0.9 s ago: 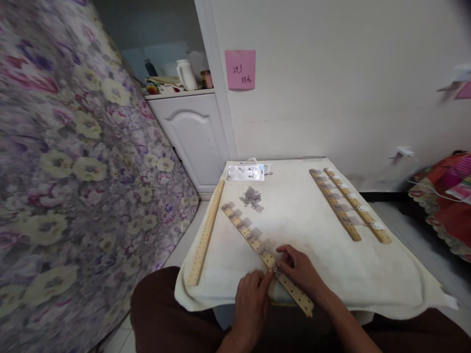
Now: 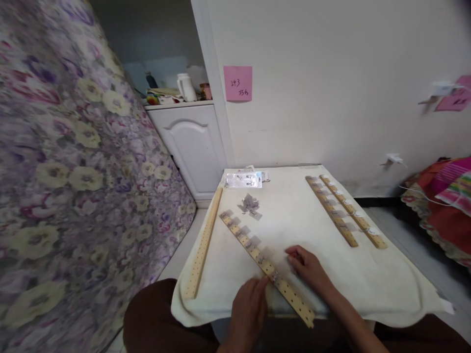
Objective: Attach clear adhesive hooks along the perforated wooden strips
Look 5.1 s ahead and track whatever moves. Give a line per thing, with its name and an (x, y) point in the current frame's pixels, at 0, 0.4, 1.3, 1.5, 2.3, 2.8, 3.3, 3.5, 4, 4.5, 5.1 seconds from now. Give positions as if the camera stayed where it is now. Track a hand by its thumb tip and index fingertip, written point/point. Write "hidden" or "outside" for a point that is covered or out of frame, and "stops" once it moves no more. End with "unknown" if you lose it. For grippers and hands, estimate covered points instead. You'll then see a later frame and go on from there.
clear adhesive hook: (258, 216) (258, 216) (264, 220) (293, 238) (299, 296) stops
left hand: (259, 297)/(269, 279) (257, 291)/(265, 284) (256, 290)/(265, 284) (257, 291)/(265, 283) (273, 321)/(286, 302) (275, 321)/(292, 301) (275, 321)/(291, 301) (276, 320)/(292, 300) (278, 319)/(292, 300) stops
right hand: (289, 257)/(286, 253) (267, 223)/(267, 221) (270, 218)/(270, 221) (296, 231)/(297, 238) (297, 282)/(298, 290) stops

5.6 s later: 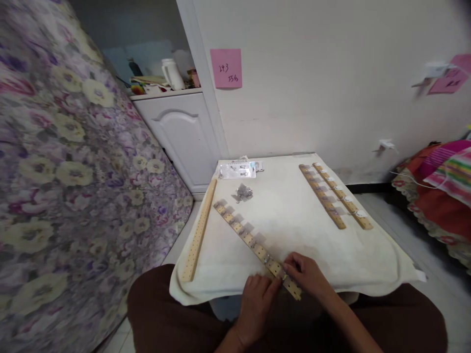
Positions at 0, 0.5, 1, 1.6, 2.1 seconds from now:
left hand: (275, 291)/(281, 280) (275, 291)/(281, 280) (274, 290)/(281, 280) (270, 292)/(278, 278) (253, 281)/(256, 270)
right hand: (285, 265)/(289, 271) (285, 269)/(287, 269) (285, 269)/(286, 266) (310, 291)/(309, 296) (296, 289)/(292, 286)

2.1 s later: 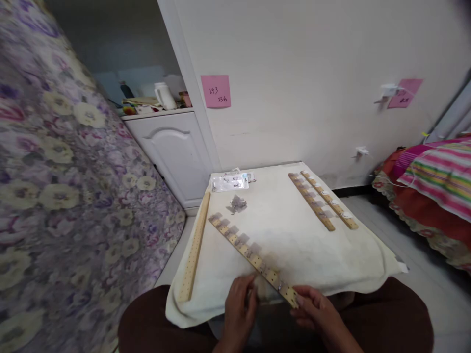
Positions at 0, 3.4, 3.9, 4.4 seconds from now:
perforated wooden strip with a row of hooks: (254, 259) (295, 199) (294, 204) (294, 204)
mostly bare perforated wooden strip: (196, 245) (196, 245) (196, 245) (197, 234)
clear adhesive hook: (283, 287) (308, 220) stops
right hand: (296, 295)/(292, 294) (312, 233)/(314, 228) (318, 238)/(318, 234) (307, 249)/(306, 254)

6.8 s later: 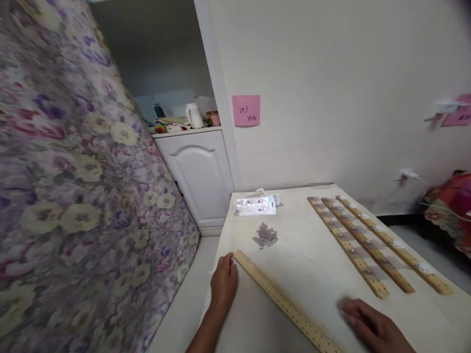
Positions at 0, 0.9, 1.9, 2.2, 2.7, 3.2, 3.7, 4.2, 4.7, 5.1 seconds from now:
mostly bare perforated wooden strip: (283, 302) (268, 289) stops
clear adhesive hook: hidden (270, 230) (243, 251) stops
left hand: (233, 265)/(236, 255) (235, 256)/(238, 253) (242, 255)/(242, 259) (239, 264)/(239, 259) (240, 263)/(237, 259) (241, 265)/(238, 259) (240, 264)/(238, 260) (239, 263)/(238, 260) (241, 264)/(246, 259) (240, 266)/(246, 260)
right hand: (338, 306)/(337, 309) (275, 232)/(275, 235) (250, 249)/(249, 248) (251, 253)/(249, 250) stops

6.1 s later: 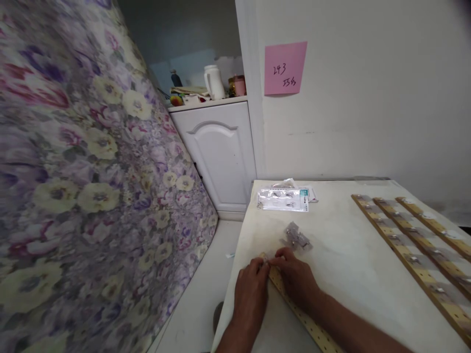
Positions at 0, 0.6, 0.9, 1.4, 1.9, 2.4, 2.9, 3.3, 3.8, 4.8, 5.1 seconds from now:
mostly bare perforated wooden strip: (305, 318) (305, 318) (310, 322) (308, 319) (309, 319) (312, 328) stops
clear adhesive hook: hidden (297, 238) (301, 239) (303, 239) (303, 243) (290, 272) (287, 276) (283, 280) (285, 278) (282, 282) (281, 279)
left hand: (264, 275)/(272, 265) (246, 272)/(255, 271) (283, 300)/(289, 309) (290, 307)/(295, 315) (290, 307)/(295, 315) (291, 288)/(290, 277) (285, 281)/(285, 294) (281, 279)/(282, 295) (284, 283)/(283, 295) (281, 287)/(285, 299) (271, 293)/(273, 288)
right hand: (279, 269)/(268, 266) (304, 243)/(301, 243) (310, 245)/(307, 239) (309, 241)/(307, 236) (310, 242)/(308, 244) (293, 270)/(296, 269) (294, 267)/(294, 269) (287, 283)/(289, 284) (287, 273)/(292, 278) (288, 276)/(289, 272) (284, 276)/(283, 273)

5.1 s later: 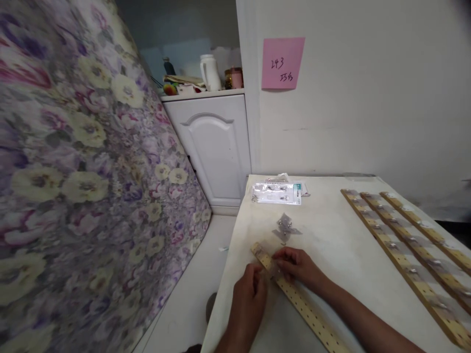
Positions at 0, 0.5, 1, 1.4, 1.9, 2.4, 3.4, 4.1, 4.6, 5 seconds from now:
right hand: (277, 262)/(276, 260) (276, 260)/(275, 257) (277, 260)/(275, 257) (277, 259)/(275, 256) (278, 259)/(275, 256) (277, 261)/(275, 256) (277, 260)/(275, 256) (277, 260)/(276, 253) (275, 264)/(274, 255) (285, 265)/(283, 253)

